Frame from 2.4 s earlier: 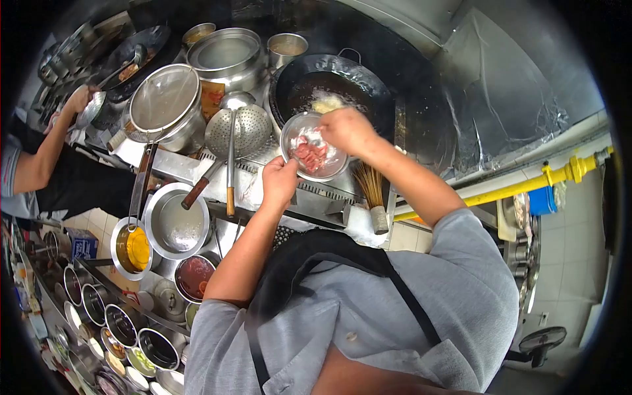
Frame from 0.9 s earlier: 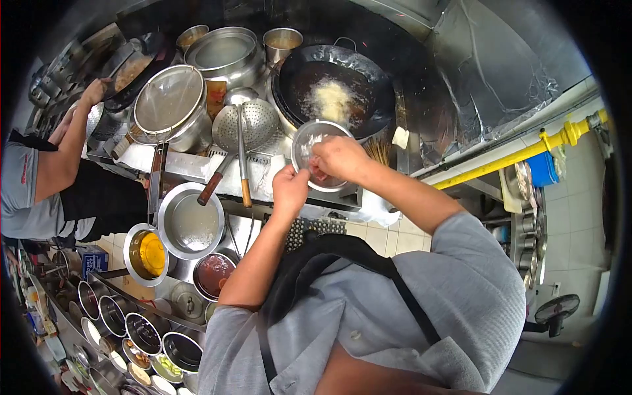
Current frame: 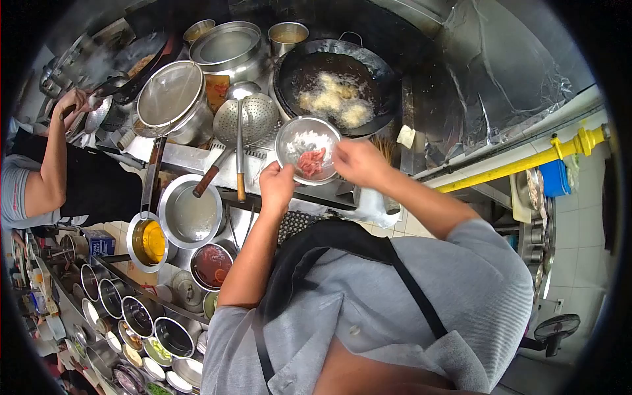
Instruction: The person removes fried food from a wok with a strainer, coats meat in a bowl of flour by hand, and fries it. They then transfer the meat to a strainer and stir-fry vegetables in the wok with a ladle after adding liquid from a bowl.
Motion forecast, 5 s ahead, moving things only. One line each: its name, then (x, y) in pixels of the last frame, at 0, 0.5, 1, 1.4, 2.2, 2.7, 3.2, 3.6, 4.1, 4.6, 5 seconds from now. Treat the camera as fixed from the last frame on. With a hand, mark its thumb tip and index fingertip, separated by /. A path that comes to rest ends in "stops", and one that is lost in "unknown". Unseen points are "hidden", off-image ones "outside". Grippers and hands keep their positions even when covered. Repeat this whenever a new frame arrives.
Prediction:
small steel bowl with flour: (309, 150) (258, 164) (290, 148) (291, 140) (290, 140) (303, 142) (311, 166) (295, 172) (237, 325) outside outside
bunch of meat slices: (311, 162) (268, 176) (306, 156) (299, 154) (301, 157) (324, 117) (342, 100) stops
long steel ladle with wooden grip: (240, 133) (240, 133) (240, 133) (240, 133) (240, 133) (240, 133) (240, 133) (240, 133) (240, 133) (242, 121) (267, 163)
left hand: (290, 164)/(296, 161) (243, 182)/(248, 184) (276, 159)/(282, 158) (278, 154)/(284, 151) (278, 155)/(284, 151) (289, 154)/(294, 151) (293, 174)/(298, 175) (281, 181)/(287, 180) (249, 340)/(249, 334) outside (280, 373)/(289, 374)
right hand: (341, 164)/(337, 161) (342, 239)/(341, 234) (312, 134)/(312, 133) (331, 101)/(330, 99) (325, 100)/(324, 94) (331, 112)/(332, 110) (323, 175)/(310, 167) (331, 110)/(325, 107) (250, 204)/(254, 211) (230, 161)/(228, 169) (305, 258)/(312, 256)

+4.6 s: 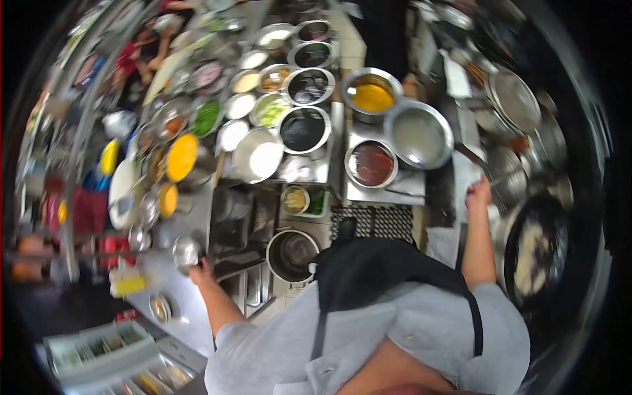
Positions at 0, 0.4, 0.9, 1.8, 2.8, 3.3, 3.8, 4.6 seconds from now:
small steel bowl with flour: (187, 253) (175, 236) (175, 236) (175, 236) (175, 236) hidden hidden hidden
long steel ladle with wooden grip: (509, 176) (496, 214) (388, 113) (388, 115) (451, 141) (531, 263) (560, 312) (519, 287)
left hand: (188, 262)/(193, 258) (270, 249)/(270, 259) (279, 255)/(276, 262) (272, 249)/(270, 252) (289, 228)/(288, 231) (317, 233)/(316, 232) (472, 210)/(469, 213) (422, 282)/(422, 284)
right hand: (484, 173)/(477, 173) (428, 264)/(431, 270) (394, 160)/(401, 151) (398, 131)/(397, 137) (472, 190)/(461, 182) (531, 307)/(528, 295) (535, 341)/(542, 339) (517, 314)/(515, 304)

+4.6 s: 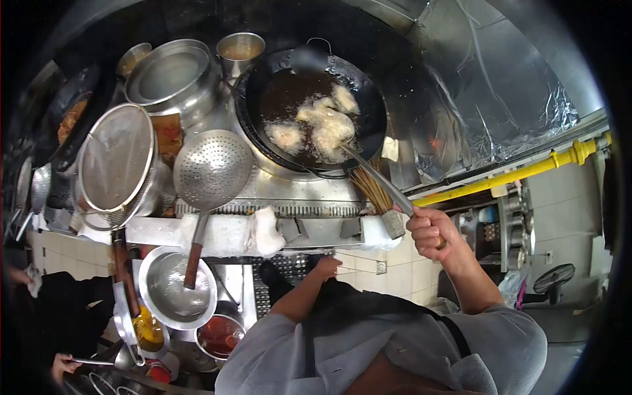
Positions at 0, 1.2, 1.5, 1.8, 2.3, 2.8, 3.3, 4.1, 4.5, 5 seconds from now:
bunch of meat slices: (324, 124) (317, 106) (317, 106) (317, 106) (317, 106) (329, 120) (336, 110) (340, 112) (343, 118) (367, 141)
long steel ladle with wooden grip: (365, 166) (433, 128) (436, 160) (447, 160) (414, 119) (396, 132) (412, 147) (406, 110) (407, 140) (399, 164)
fine mesh strainer with metal handle: (117, 159) (136, 47) outside outside (291, 42) (319, 119) (350, 114) (353, 120) (355, 115) (359, 136)
left hand: (338, 262)/(339, 257) (139, 251)/(132, 247) (336, 4)/outside outside (267, 138)/(256, 138) (293, 199)/(289, 205) (324, 183)/(327, 189) (322, 222)/(322, 229) (319, 218)/(316, 223) (314, 193)/(314, 201)
right hand: (418, 208)/(403, 207) (444, 184)/(435, 167) (443, 216)/(435, 201) (449, 224)/(443, 208) (423, 169)/(417, 156) (414, 182)/(411, 163) (429, 202)/(426, 181) (427, 181)/(425, 158) (435, 216)/(433, 191) (429, 219)/(421, 199)

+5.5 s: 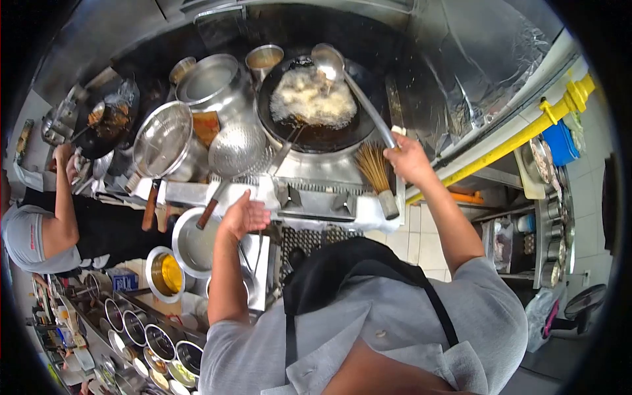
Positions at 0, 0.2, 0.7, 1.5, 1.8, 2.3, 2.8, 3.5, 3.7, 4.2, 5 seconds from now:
bunch of meat slices: (316, 100) (316, 100) (325, 102) (303, 82) (285, 92) (328, 112) (316, 107) (291, 94) (226, 110) (235, 156) (235, 156)
long steel ladle with wooden grip: (357, 95) (359, 98) (368, 104) (395, 126) (396, 121) (370, 140) (359, 92) (372, 74) (367, 88) (347, 83) (340, 102)
fine mesh strainer with metal handle: (311, 108) (311, 108) (316, 98) (303, 83) (284, 90) (328, 114) (318, 107) (289, 94) (226, 109) (188, 120) (164, 137)
left hand: (247, 187)/(264, 203) (256, 165)/(266, 176) (295, 158)/(296, 162) (285, 153)/(286, 159) (253, 159)/(252, 165) (286, 167)/(287, 171) (290, 183)/(288, 190) (265, 190)/(268, 199) (226, 213)/(228, 220) (184, 236)/(184, 243) (217, 192)/(206, 189)
right hand: (388, 153)/(387, 137) (389, 153)/(387, 138) (395, 160)/(393, 145) (428, 189)/(428, 170) (422, 186)/(421, 170) (392, 195)/(394, 177) (390, 152)/(387, 140) (404, 141)/(403, 123) (399, 150)/(398, 133) (370, 161)/(375, 142) (352, 167)/(352, 162)

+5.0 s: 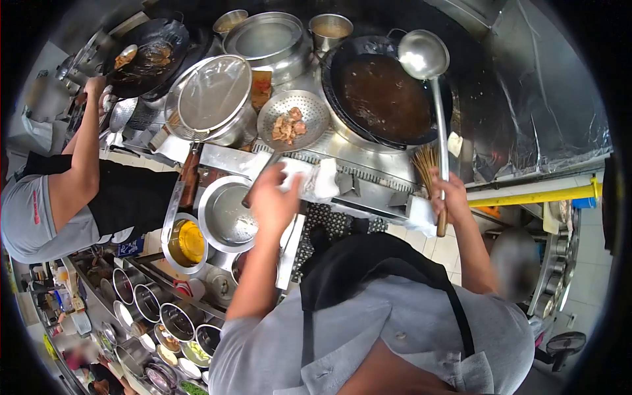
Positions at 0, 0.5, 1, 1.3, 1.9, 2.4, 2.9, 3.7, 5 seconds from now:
long steel ladle with wooden grip: (437, 109) (455, 102) (438, 44) (431, 36) (405, 4) outside outside outside (223, 2)
white folded cloth: (324, 180) (303, 177) (384, 146) (389, 149) (360, 175) (294, 214) (264, 225) (247, 231) (253, 219)
large black wok: (389, 92) (389, 92) (390, 90) (390, 90) (359, 96) (299, 106) (271, 117) (261, 123) (258, 116)
left hand: (291, 177)/(274, 169) (303, 158)/(314, 159) (388, 127)/(398, 136) (390, 139)/(395, 140) (360, 163)/(368, 159) (282, 201)/(294, 198) (248, 213)/(263, 209) (229, 216)/(242, 214) (229, 202)/(250, 195)
right hand: (435, 179)/(435, 172) (459, 153)/(459, 146) (464, 73)/(461, 63) (468, 60)/(470, 61) (456, 23)/(457, 18) outside outside outside outside

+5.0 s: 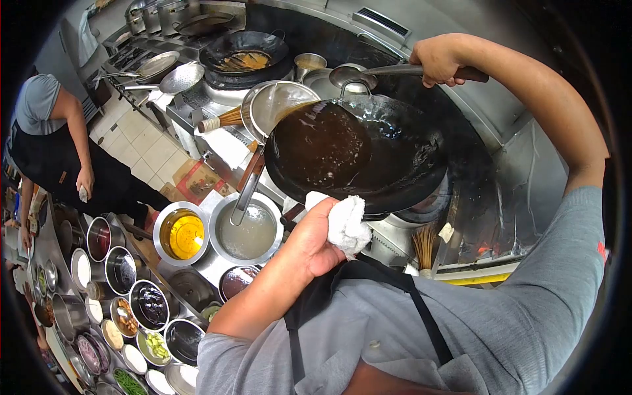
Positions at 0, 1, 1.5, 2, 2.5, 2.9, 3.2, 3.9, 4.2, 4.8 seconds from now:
long steel ladle with wooden grip: (390, 70) (373, 60) (347, 44) outside (419, 78) (372, 104) (423, 125) (476, 152) (433, 166) (371, 149)
white folded cloth: (346, 223) (363, 199) (357, 175) (322, 178) (383, 216) (400, 227) (406, 219) (351, 283) (321, 282) (296, 274)
large black wok: (355, 155) (360, 137) (361, 116) (366, 82) (400, 171) (413, 182) stops
left hand: (343, 201)/(363, 203) (353, 175)/(372, 172) (342, 150)/(365, 147) (327, 162)/(343, 165) (389, 207)/(392, 210) (403, 218)/(408, 222) (409, 210)/(414, 216) (354, 277)/(355, 279) (322, 272)/(326, 274) (300, 263)/(302, 264)
right hand: (433, 82)/(427, 78) (426, 66)/(410, 61) (390, 33)/(385, 30) outside (424, 96)/(432, 101) (374, 113)/(377, 116) (443, 138)/(431, 139) (483, 206)/(490, 187) (439, 227)/(445, 208) (377, 199)/(384, 183)

